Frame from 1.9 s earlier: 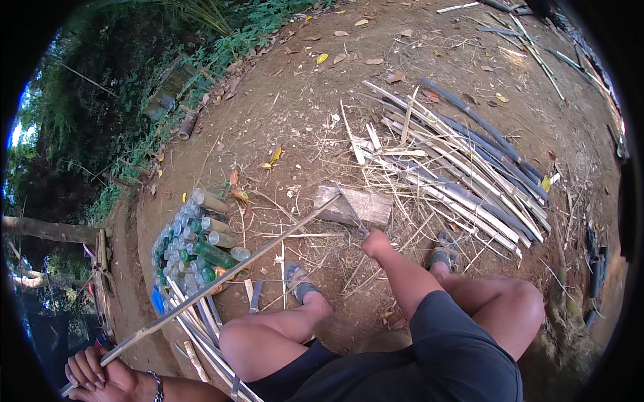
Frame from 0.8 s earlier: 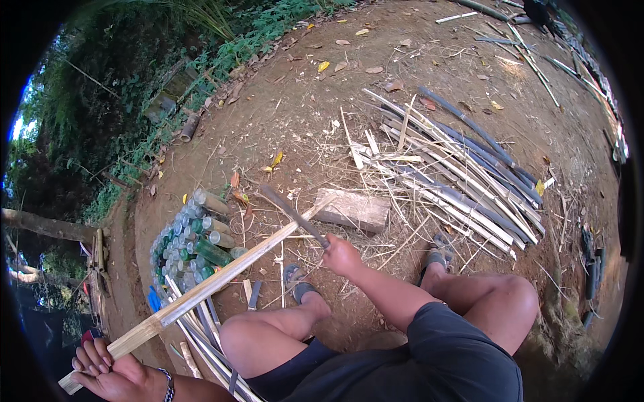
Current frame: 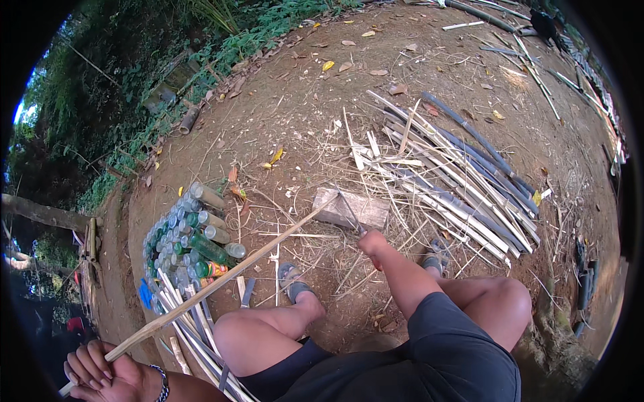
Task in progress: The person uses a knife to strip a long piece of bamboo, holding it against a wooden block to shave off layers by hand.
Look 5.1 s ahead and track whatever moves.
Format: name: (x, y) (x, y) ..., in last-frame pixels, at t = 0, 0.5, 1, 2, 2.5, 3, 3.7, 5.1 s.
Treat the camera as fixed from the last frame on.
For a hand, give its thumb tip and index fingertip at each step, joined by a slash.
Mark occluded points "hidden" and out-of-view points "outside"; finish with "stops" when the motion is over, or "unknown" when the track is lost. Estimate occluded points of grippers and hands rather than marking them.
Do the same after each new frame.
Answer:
machete knife with reddish handle: (356, 221) (349, 234) (344, 232) (313, 220) (308, 223) (304, 220) (305, 225) (379, 246)
long dark-backed bamboo strip: (216, 283) (204, 294) (164, 312) (212, 274) (212, 275) (212, 272) (214, 276) (205, 372)
right hand: (358, 239)/(363, 242) (351, 257)/(358, 254) (345, 244)/(348, 247) (319, 233)/(321, 242) (321, 229)/(324, 239) (317, 234)/(318, 242) (319, 232)/(321, 241) (385, 259)/(389, 267)

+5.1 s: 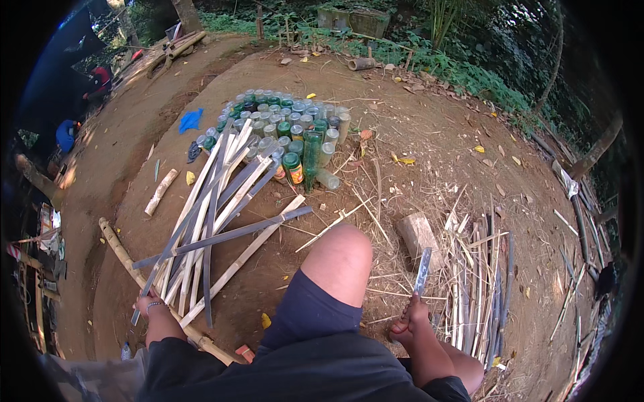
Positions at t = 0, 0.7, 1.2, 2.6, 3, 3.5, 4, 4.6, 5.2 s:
machete knife with reddish handle: (421, 281) (471, 275) (487, 285) (530, 319) (536, 337) (524, 359) (519, 357) (522, 352) (540, 339)
long dark-backed bamboo strip: (454, 303) (454, 303) (454, 303) (454, 303) (454, 303) (454, 303) (452, 312) (455, 295) (514, 284)
left hand: (134, 303)/(139, 296) outside outside outside/(412, 385) (400, 378)/(397, 367) (430, 336)/(429, 328) (463, 305)/(467, 303) (466, 301)/(469, 302) (515, 265)/(520, 263)
right hand: (415, 293)/(410, 300) (466, 289)/(458, 296) (480, 295)/(470, 298) (527, 322)/(517, 319) (532, 343)/(526, 337) (523, 365)/(519, 356) (518, 362)/(513, 354) (521, 357)/(516, 349) (534, 345)/(529, 336)

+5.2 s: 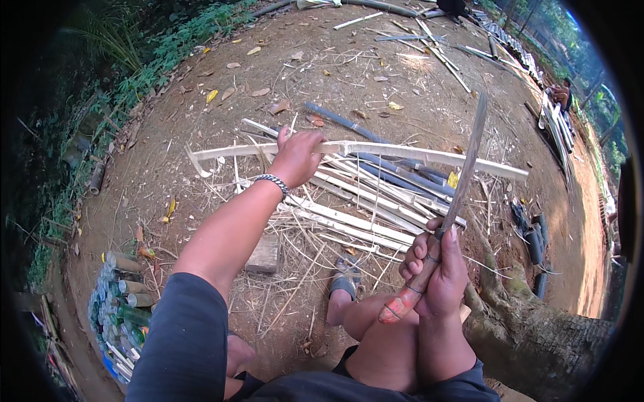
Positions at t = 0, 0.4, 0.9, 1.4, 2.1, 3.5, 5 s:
machete knife with reddish handle: (455, 206) (493, 217) (385, 201) (268, 208) (233, 257) (257, 268) (244, 311)
long dark-backed bamboo strip: (357, 149) (295, 54) (117, 86) (67, 238) (91, 139) (233, 303) (243, 301)
left hand: (317, 154)/(321, 143) (296, 69)/(296, 67) (130, 91)/(140, 77) (92, 269)/(93, 236) (77, 281)/(77, 234) (231, 385)/(235, 373) (234, 385)/(249, 382)
right hand: (455, 228)/(430, 225) (456, 261)/(440, 241) (355, 243)/(360, 236) (263, 264)/(278, 247) (222, 292)/(238, 280) (297, 304)/(289, 281) (279, 297)/(279, 291)

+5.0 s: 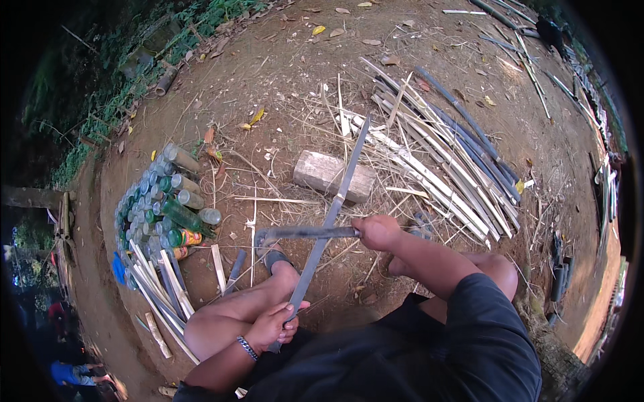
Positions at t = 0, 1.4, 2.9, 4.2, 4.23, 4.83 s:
machete knife with reddish handle: (320, 232) (329, 226) (337, 203) (271, 225) stops
long dark-backed bamboo strip: (330, 219) (330, 213) (302, 237) (208, 342) stops
left hand: (291, 309)/(306, 310) (287, 305)/(305, 307) (268, 329)/(240, 289) unknown
right hand: (364, 226)/(363, 222) (365, 229)/(365, 226) (300, 228)/(310, 230) (295, 272)/(300, 258) (293, 275)/(298, 261) (297, 279)/(302, 268)

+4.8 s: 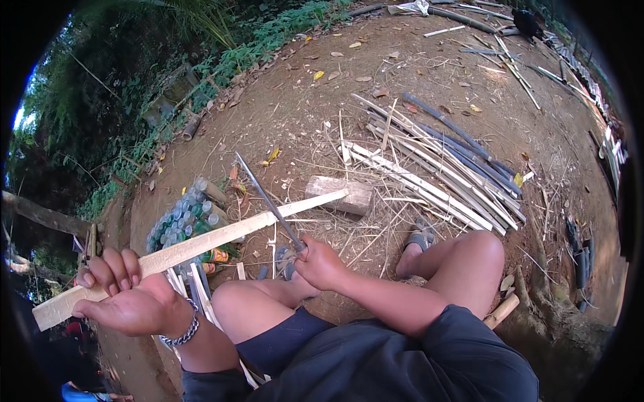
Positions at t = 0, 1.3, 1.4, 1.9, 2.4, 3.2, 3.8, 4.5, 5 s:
machete knife with reddish handle: (279, 216) (334, 209) (298, 216) (357, 213) (315, 208) (277, 213) (322, 220) (339, 206) (300, 220)
long dark-backed bamboo strip: (223, 234) (238, 217) (234, 216) (233, 211) (227, 204) (222, 230) (220, 225) (230, 205) (235, 205)
left hand: (75, 320)/(93, 284) (55, 276)/(80, 255) (52, 265)/(77, 246) (49, 252)/(72, 232) (60, 243)/(77, 229) (75, 284)/(95, 264) (76, 285)/(96, 259) (70, 265)/(88, 246) (61, 222)/(75, 222)
right hand: (301, 260)/(305, 252) (341, 239)/(343, 234) (332, 244)/(333, 239) (360, 237)/(364, 235) (324, 243)/(328, 238) (309, 247)/(311, 238) (344, 250)/(347, 246) (354, 236)/(356, 232) (342, 230)/(343, 226)

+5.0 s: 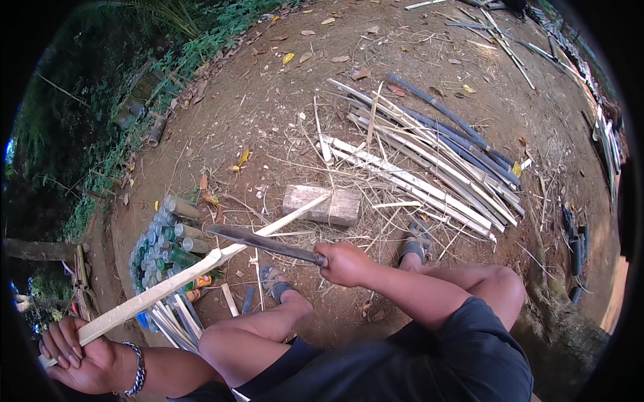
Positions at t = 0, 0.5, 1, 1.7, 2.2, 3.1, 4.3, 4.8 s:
machete knife with reddish handle: (282, 248) (348, 215) (349, 214) (299, 223) (314, 223) (256, 250) (309, 227) (313, 218)
long dark-backed bamboo strip: (199, 268) (200, 261) (200, 253) (196, 280) (197, 273) (191, 286) (194, 287) (197, 278)
right hand: (332, 256)/(332, 249) (355, 240)/(355, 236) (358, 239)/(362, 237) (323, 257)/(325, 250) (344, 248)/(346, 241) (295, 282)/(296, 276) (337, 257)/(338, 252) (347, 238)/(346, 231)

